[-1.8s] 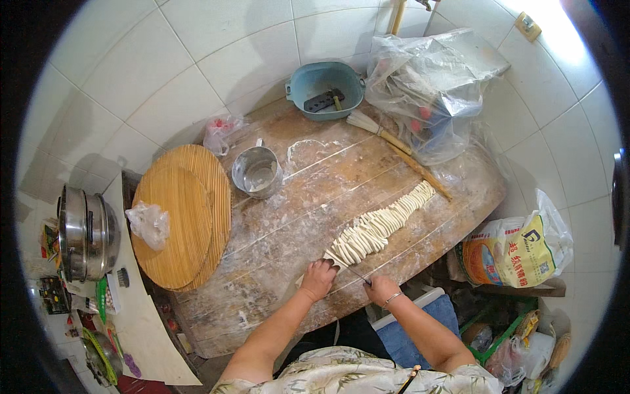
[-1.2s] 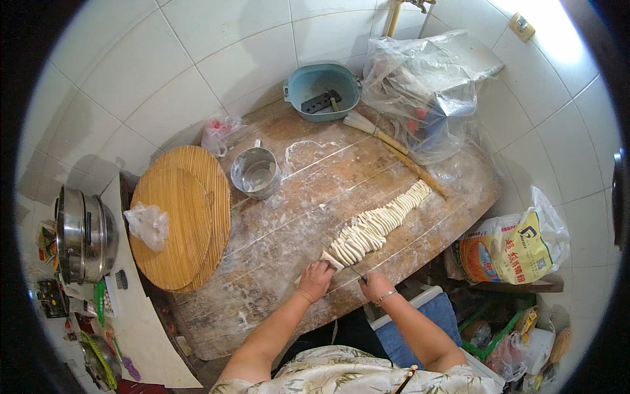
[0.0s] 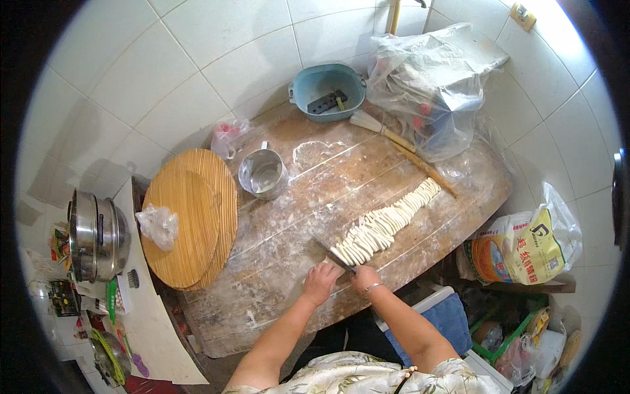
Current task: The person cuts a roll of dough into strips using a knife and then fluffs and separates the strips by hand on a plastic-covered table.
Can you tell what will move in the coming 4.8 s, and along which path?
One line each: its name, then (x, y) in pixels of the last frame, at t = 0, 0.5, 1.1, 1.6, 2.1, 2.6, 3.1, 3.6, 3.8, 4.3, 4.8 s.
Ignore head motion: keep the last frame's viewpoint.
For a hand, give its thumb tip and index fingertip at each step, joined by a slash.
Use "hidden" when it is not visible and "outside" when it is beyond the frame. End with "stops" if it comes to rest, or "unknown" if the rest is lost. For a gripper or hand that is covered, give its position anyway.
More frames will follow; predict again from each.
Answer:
steel cleaver with black handle: (333, 255) (334, 264) (338, 269) (347, 276) (336, 257) (328, 266) (342, 282) (334, 262) (341, 285) (331, 264) (317, 268)
left hand: (333, 278)/(337, 272) (334, 280)/(336, 274) (331, 282)/(333, 276) (329, 284)/(333, 278) (327, 287)/(331, 278) (327, 287)/(330, 280) (323, 290)/(329, 283) stops
right hand: (352, 277)/(356, 275) (360, 285)/(362, 284) (359, 287)/(366, 290) (360, 290)/(367, 293) (351, 283)/(358, 283) (352, 289)/(357, 288) (356, 297)/(364, 299) (349, 286)/(356, 287) (356, 298)/(363, 299) (347, 289)/(355, 292) (346, 292)/(351, 291)

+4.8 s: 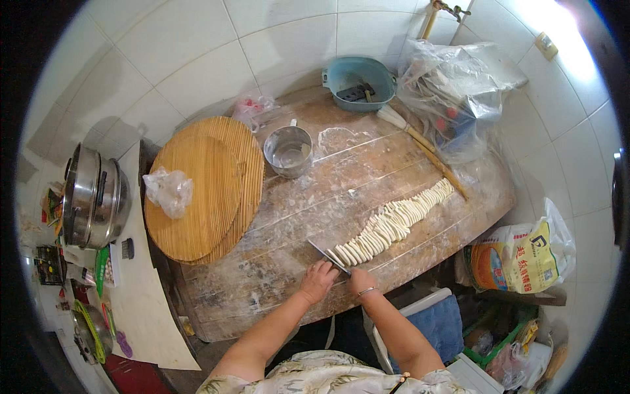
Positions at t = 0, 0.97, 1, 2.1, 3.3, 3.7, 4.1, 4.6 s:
steel cleaver with black handle: (327, 255) (337, 256) (339, 259) (323, 265) (335, 279) (321, 268) (336, 287) (338, 264)
left hand: (331, 282)/(338, 272) (331, 285)/(336, 274) (330, 285)/(336, 274) (329, 286)/(330, 279) (327, 292)/(329, 284) (326, 293)/(329, 283) (327, 295)/(329, 288) (323, 295)/(323, 286)
right hand: (354, 281)/(359, 281) (359, 279)/(367, 281) (361, 281)/(370, 283) (352, 286)/(358, 284) (358, 293)/(367, 292) (350, 286)/(354, 284) (357, 298)/(364, 296) (357, 288)/(366, 289)

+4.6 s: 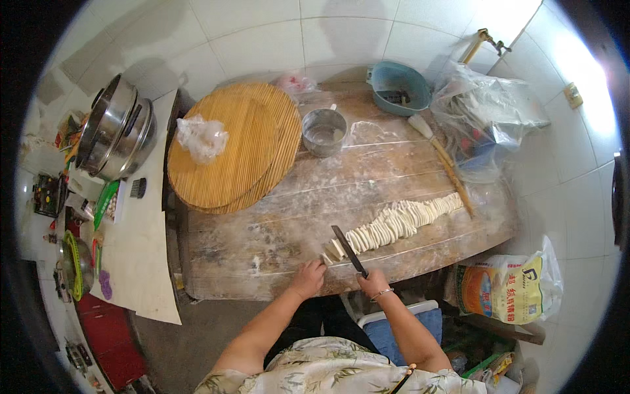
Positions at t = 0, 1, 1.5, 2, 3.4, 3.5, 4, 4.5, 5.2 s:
steel cleaver with black handle: (345, 245) (469, 228) (480, 205) stops
bunch of pale dough strips: (397, 223) (415, 214) (419, 214) (414, 215) (396, 225) (393, 222) (426, 170) (402, 201) (406, 200)
left hand: (322, 276)/(323, 266) (372, 225)/(359, 213) (376, 233)/(361, 215) (375, 235)/(363, 215) (387, 247)/(393, 227) (389, 237)/(392, 222) (420, 175)/(422, 163) (378, 245)/(384, 237) (402, 199)/(396, 186)
right hand: (355, 277)/(362, 280) (452, 254)/(456, 256) (463, 238)/(469, 236) (462, 228)/(466, 224) (407, 242)/(399, 221) (409, 231)/(402, 216) (452, 172)/(451, 159) (427, 234)/(421, 229) (422, 202)/(414, 198)

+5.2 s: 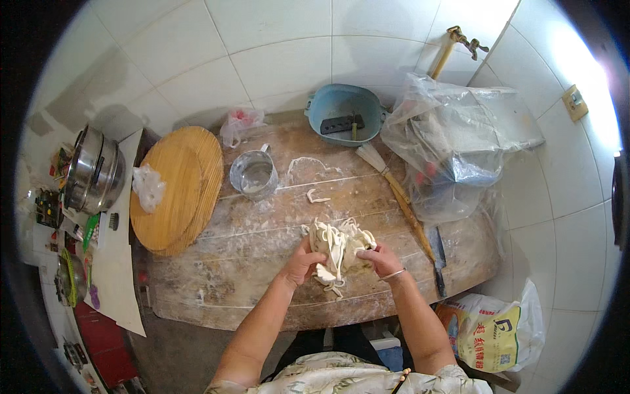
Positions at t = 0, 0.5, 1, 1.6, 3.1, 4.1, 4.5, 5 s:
bunch of pale dough strips: (339, 247) (334, 238) stops
left hand: (325, 250)/(326, 232) (315, 233)/(324, 212) (320, 281)/(314, 257) (275, 226)/(282, 218) (292, 235)/(300, 229) (290, 241)/(298, 248) (288, 249)/(292, 239) (329, 286)/(335, 278)
right hand: (357, 251)/(353, 243) (365, 238)/(361, 207) (366, 262)/(372, 240) (393, 235)/(392, 222) (373, 250)/(367, 243) (373, 255)/(368, 252) (380, 252)/(376, 245) (338, 265)/(333, 264)

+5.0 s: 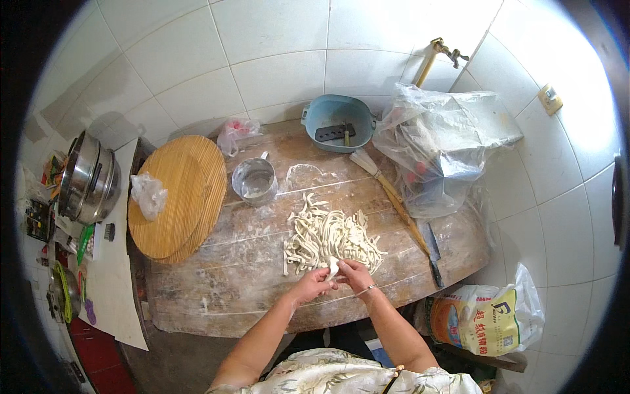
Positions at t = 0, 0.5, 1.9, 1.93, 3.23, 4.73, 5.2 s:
bunch of pale dough strips: (331, 239) (331, 238) (330, 238) (330, 238) (337, 225) (324, 230) (324, 230)
left hand: (334, 283)/(338, 276) (330, 265)/(333, 264) (316, 263)/(310, 255) (314, 262)/(308, 255) (307, 229)/(304, 216) (369, 244)/(368, 244) (367, 247)/(372, 246)
right hand: (340, 263)/(335, 263) (344, 260)/(341, 260) (374, 235)/(367, 233) (369, 234)/(363, 230) (371, 210)/(362, 208) (346, 207)/(338, 205) (378, 200)/(366, 196)

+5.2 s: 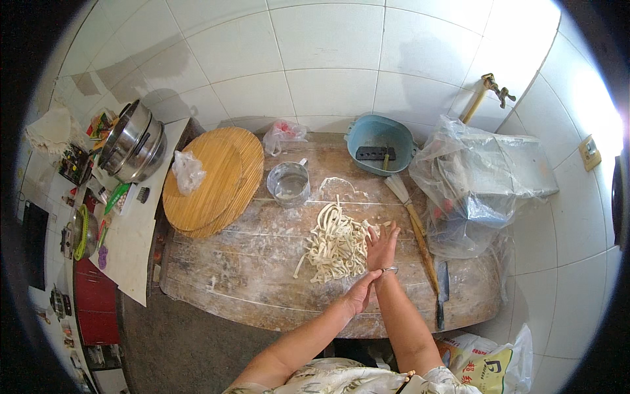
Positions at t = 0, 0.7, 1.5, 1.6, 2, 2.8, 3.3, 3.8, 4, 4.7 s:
bunch of pale dough strips: (338, 244) (338, 244) (343, 245) (338, 245) (343, 245) (342, 242) (329, 262) (338, 257) (336, 266) (336, 262)
left hand: (378, 271)/(384, 271) (392, 292)/(395, 297) (330, 266)/(316, 259) (325, 254)/(314, 252) (339, 272)/(334, 260) (350, 222)/(343, 212) (335, 275)/(336, 264) (337, 234)/(334, 239) (334, 235)/(332, 240) (339, 238)/(338, 239)
right hand: (400, 228)/(391, 221) (412, 229)/(408, 223) (373, 241)/(384, 233) (365, 243)/(377, 233) (356, 261)/(361, 256) (365, 227)/(365, 231) (338, 270)/(341, 265) (345, 235)/(347, 241) (347, 234)/(349, 242) (343, 238)/(346, 245)

